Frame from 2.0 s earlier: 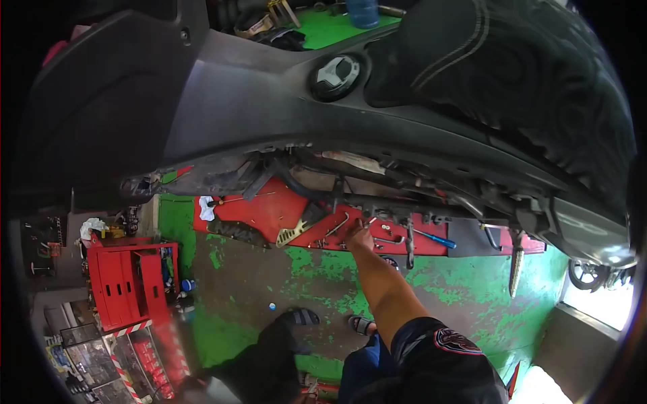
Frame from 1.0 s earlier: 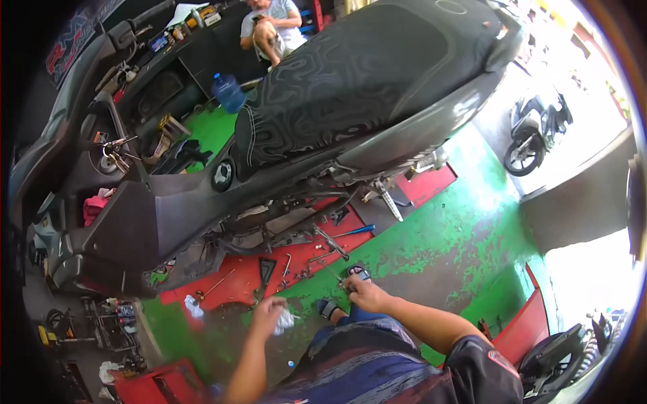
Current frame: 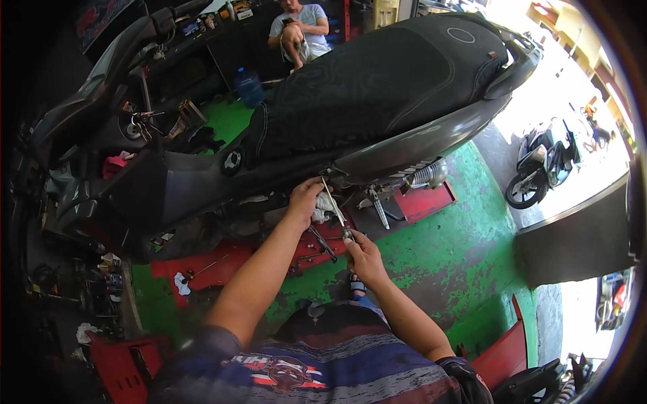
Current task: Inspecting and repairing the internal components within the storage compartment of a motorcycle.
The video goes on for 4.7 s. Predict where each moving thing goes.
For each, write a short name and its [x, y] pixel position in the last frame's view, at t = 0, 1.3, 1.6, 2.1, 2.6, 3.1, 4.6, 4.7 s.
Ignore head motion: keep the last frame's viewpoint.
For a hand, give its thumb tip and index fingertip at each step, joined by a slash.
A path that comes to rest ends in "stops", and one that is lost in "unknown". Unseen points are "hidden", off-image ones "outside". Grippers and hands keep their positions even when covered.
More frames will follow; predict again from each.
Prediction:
ratchet wrench with long extension: [342, 220] [335, 221] [341, 223] [344, 216] [349, 219] [350, 223] [339, 232] [341, 233]
crumpled white rag: [322, 208] [321, 220] [325, 223] [320, 241] [339, 233] [338, 239] [329, 253] [330, 254]
left hand: [321, 184]/[327, 181] [327, 193]/[327, 195] [334, 196]/[334, 203] [337, 209]/[335, 219] [351, 204]/[350, 214] [353, 213]/[353, 220] [349, 222]/[340, 234] [350, 223]/[341, 235]
right hand: [346, 240]/[343, 231] [341, 233]/[333, 238] [352, 225]/[336, 232] [345, 231]/[353, 226] [363, 239]/[352, 245] [369, 237]/[354, 247] [355, 245]/[345, 248] [357, 245]/[346, 248]

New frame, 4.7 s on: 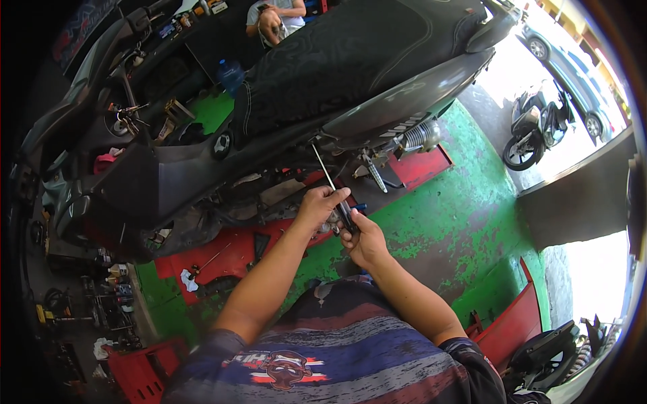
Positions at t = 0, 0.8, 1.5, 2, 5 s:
ratchet wrench with long extension: [339, 200] [336, 261] [309, 229] hidden hidden
crumpled white rag: [331, 222] hidden hidden hidden [136, 138]
black motorcycle seat: [354, 61] [354, 61] [354, 61] [354, 61] [243, 9]
left hand: [347, 189]/[340, 202] [251, 346]/[243, 339] [189, 319]/[185, 319] [226, 285]/[222, 284] [126, 110]/[105, 105]
right hand: [356, 209]/[345, 215] [336, 267]/[341, 259] [309, 237]/[312, 233] [343, 227]/[345, 221] unknown

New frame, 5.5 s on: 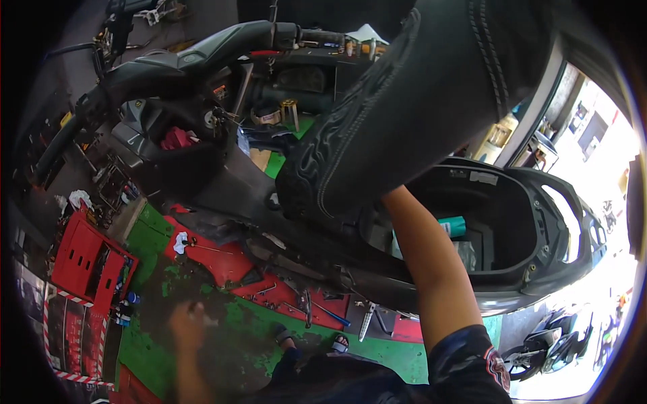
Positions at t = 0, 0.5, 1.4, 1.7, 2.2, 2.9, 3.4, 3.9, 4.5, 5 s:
crumpled white rag: [207, 320] hidden hidden [217, 377] [184, 353] [195, 378] [202, 393] [183, 361] [163, 315] [183, 282]
yellow and black screwdriver: [192, 240] [192, 240] [192, 240] [192, 240] [192, 240] [192, 240] [192, 240] [200, 243] [191, 286] [221, 283]
left hand: [198, 307]/[192, 305] [211, 370]/[207, 373] [232, 384]/[229, 386] [217, 374]/[211, 370] [180, 345]/[175, 344] [191, 351]/[192, 351] [198, 384]/[196, 383] [173, 381]/[170, 383] [157, 305]/[159, 307] [185, 270]/[188, 270]
right hand: [354, 170]/[346, 164] [356, 159]/[347, 154] [322, 264]/[312, 250] [298, 298]/[289, 281] [202, 327]/[198, 314] [198, 288]/[200, 284] [190, 249]/[197, 247] [200, 244]/[206, 244] [193, 292]/[199, 286] [221, 290]/[228, 278]

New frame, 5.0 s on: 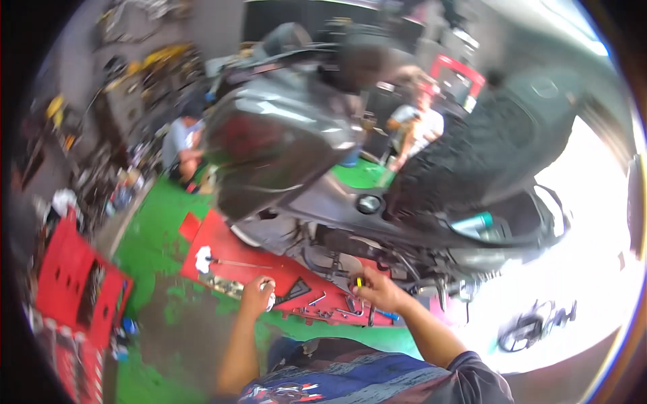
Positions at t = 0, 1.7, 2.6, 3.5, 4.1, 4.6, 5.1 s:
crumpled white rag: [269, 297] [347, 379] [348, 382] [355, 385] [437, 251] [401, 209] [396, 208]
left hand: [273, 283]/[273, 283] [343, 363]/[334, 365] [342, 369]/[336, 371] [348, 372]/[342, 375] [437, 236]/[435, 229] [403, 186]/[398, 180] [400, 189]/[399, 181]
right hand: [356, 290]/[355, 278] [412, 178]/[409, 169] [402, 185]/[403, 174] [419, 177]/[414, 173] [411, 175]/[407, 171] [415, 176]/[410, 170] [418, 179]/[413, 174]

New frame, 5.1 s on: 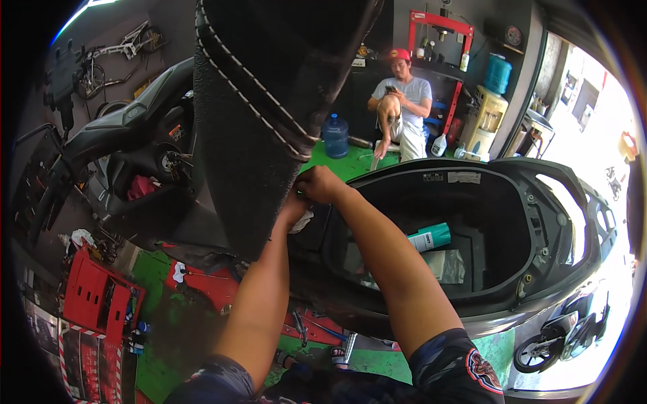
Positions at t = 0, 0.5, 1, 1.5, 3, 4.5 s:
crumpled white rag: [301, 221] [307, 220] [309, 220] [284, 219] [271, 215] [293, 202]
left hand: [305, 198]/[305, 187] [307, 205]/[309, 194] [322, 203]/[323, 191] [305, 200]/[305, 186] [289, 201]/[291, 182] [305, 193]/[299, 185]
right hand: [297, 188]/[295, 182] [294, 188]/[293, 182] [303, 193]/[308, 191] [290, 190]/[288, 184] [283, 188]/[283, 184] [578, 246]/[577, 230]

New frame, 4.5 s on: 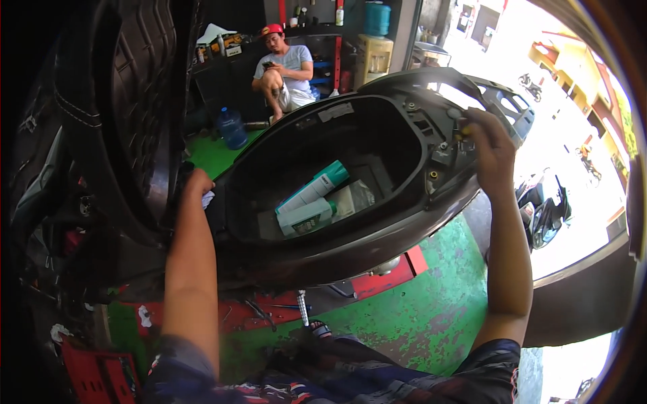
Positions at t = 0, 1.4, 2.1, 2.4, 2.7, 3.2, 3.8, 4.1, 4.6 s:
crumpled white rag: [207, 199] [205, 203] [207, 201] [208, 200] [211, 203] [216, 198] [221, 268] [229, 313] [230, 353]
yellow and black screwdriver: [465, 130] [500, 145] [499, 143] [502, 142] [503, 144] [504, 143] hidden hidden hidden
left hand: [214, 186]/[207, 182] [214, 190]/[214, 184] [219, 186]/[214, 186] [218, 181]/[213, 183] [219, 188]/[220, 181] [222, 185]/[220, 184] [224, 232]/[214, 226] [225, 287]/[214, 280] [216, 339]/[210, 336]
right hand: [477, 127]/[470, 112] [514, 140]/[508, 132] [515, 138]/[508, 130] [516, 138]/[510, 132] [514, 139]/[511, 132] [513, 138]/[513, 131] [439, 109]/[437, 115] [242, 192]/[247, 185] [240, 176]/[248, 169]

